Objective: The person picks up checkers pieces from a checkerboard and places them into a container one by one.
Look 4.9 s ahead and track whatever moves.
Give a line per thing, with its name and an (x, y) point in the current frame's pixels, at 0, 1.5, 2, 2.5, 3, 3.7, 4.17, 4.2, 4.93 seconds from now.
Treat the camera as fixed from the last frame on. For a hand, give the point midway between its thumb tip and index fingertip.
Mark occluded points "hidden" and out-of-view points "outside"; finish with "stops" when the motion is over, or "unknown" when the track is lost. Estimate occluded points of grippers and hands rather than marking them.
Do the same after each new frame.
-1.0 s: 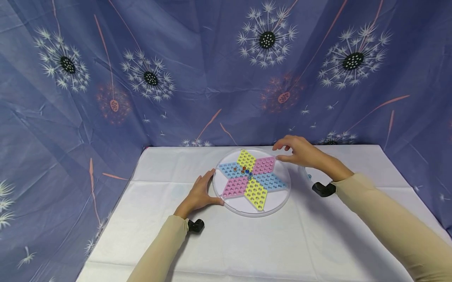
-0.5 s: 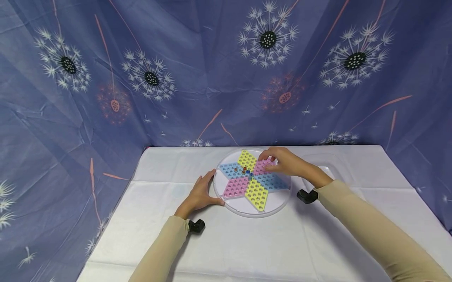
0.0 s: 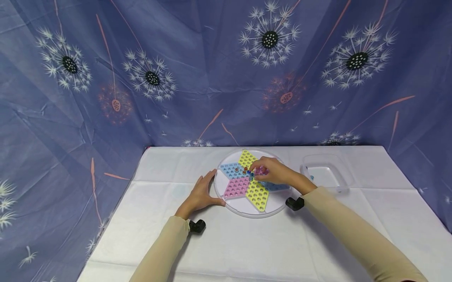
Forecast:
light blue marble: (251, 178) (251, 178) (251, 178) (251, 179) (251, 178) (254, 163) (254, 154) (254, 154) (259, 150)
right hand: (256, 176) (255, 180) (255, 180) (256, 181) (256, 180) (259, 164) (259, 156) (259, 156) (263, 153)

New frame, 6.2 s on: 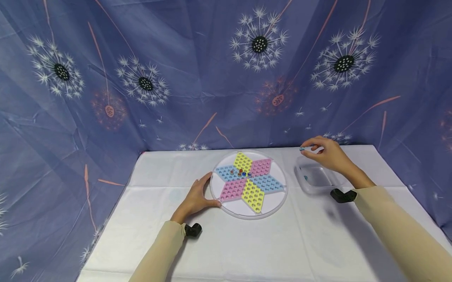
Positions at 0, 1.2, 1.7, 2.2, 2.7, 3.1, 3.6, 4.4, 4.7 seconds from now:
light blue marble: (302, 149) (307, 163) (306, 166) (306, 167) (306, 174) hidden hidden hidden hidden
right hand: (306, 151) (310, 164) (309, 168) (309, 169) (308, 167) (309, 166) (302, 160) (279, 156) (269, 159)

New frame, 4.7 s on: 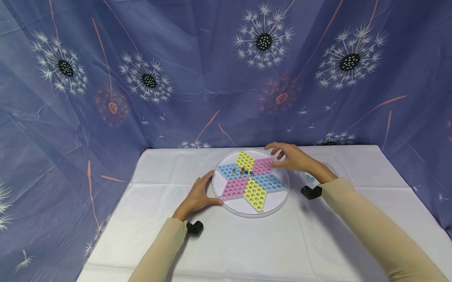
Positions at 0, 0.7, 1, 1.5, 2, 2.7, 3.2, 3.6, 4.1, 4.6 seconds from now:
blue marble: (251, 173) (251, 173) (251, 173) (250, 172) (251, 172) (251, 172) (252, 158) (254, 151) (254, 152) (266, 152)
right hand: (272, 158) (255, 168) (254, 172) (256, 174) (256, 175) (257, 173) (257, 161) (258, 154) (259, 154) (271, 155)

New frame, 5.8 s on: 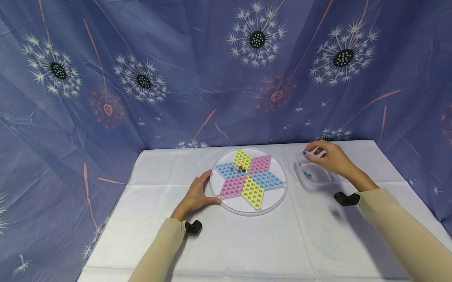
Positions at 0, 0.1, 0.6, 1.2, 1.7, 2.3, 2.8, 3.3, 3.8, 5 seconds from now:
blue marble: (304, 153) (305, 154) (305, 162) (306, 164) (314, 178) hidden hidden hidden hidden hidden
right hand: (310, 155) (311, 155) (310, 164) (311, 166) (309, 164) (309, 163) (303, 155) (282, 148) (264, 147) (249, 161)

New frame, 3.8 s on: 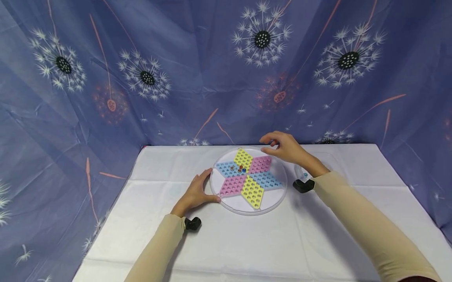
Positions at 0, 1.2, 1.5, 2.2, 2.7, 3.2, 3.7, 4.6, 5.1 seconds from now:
dark blue marble: (244, 170) (244, 170) (244, 170) (244, 170) (244, 170) (244, 171) (244, 171) (245, 157) (245, 150)
right hand: (266, 147) (250, 160) (248, 166) (248, 172) (248, 172) (248, 172) (248, 173) (249, 160) (248, 153)

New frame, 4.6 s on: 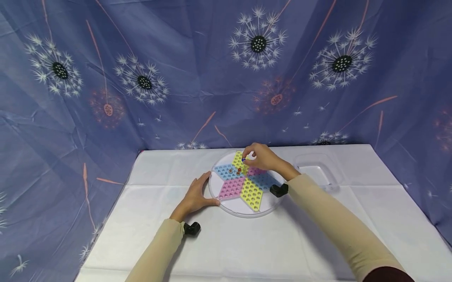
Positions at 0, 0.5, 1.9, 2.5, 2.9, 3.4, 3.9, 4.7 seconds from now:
dark blue marble: (243, 160) (243, 153) (281, 149) (305, 150) (307, 151) (304, 158) (302, 165) (303, 165)
right hand: (247, 162) (246, 155) (285, 151) (309, 151) (312, 153) (309, 160) (306, 166) (307, 167)

